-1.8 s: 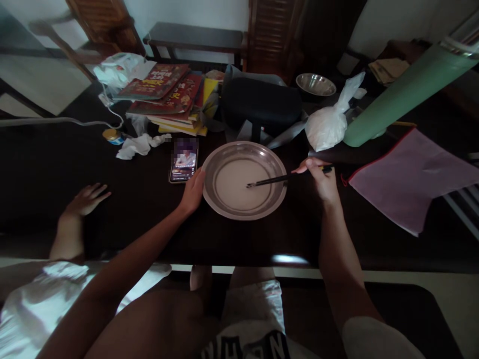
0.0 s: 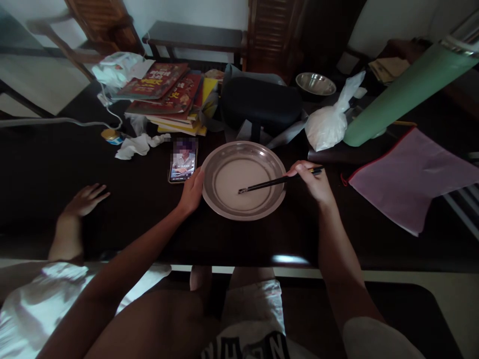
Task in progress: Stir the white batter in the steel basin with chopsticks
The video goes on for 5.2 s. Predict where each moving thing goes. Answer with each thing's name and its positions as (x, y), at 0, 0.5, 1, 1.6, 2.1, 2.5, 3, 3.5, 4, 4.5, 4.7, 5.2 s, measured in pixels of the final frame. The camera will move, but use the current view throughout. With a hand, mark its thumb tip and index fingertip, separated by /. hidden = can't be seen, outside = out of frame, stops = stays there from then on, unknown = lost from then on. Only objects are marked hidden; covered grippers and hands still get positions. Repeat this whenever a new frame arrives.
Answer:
left hand: (205, 168)/(214, 170) (206, 170)/(214, 172) (205, 174)/(215, 172) (205, 174)/(214, 172) (205, 174)/(214, 170) (204, 174)/(213, 170) (204, 174)/(213, 173) (200, 173)/(208, 175) (201, 170)/(208, 172) (201, 168)/(210, 168) (204, 166)/(211, 179) (205, 168)/(207, 184)

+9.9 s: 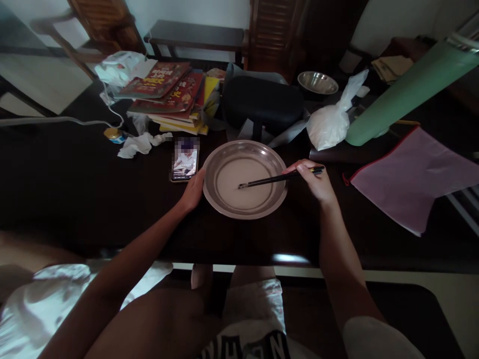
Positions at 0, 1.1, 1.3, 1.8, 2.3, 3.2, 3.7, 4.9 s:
pair of black chopsticks: (281, 178) (286, 173) (283, 180) (288, 173) (285, 179) (291, 174) (282, 179) (290, 174)

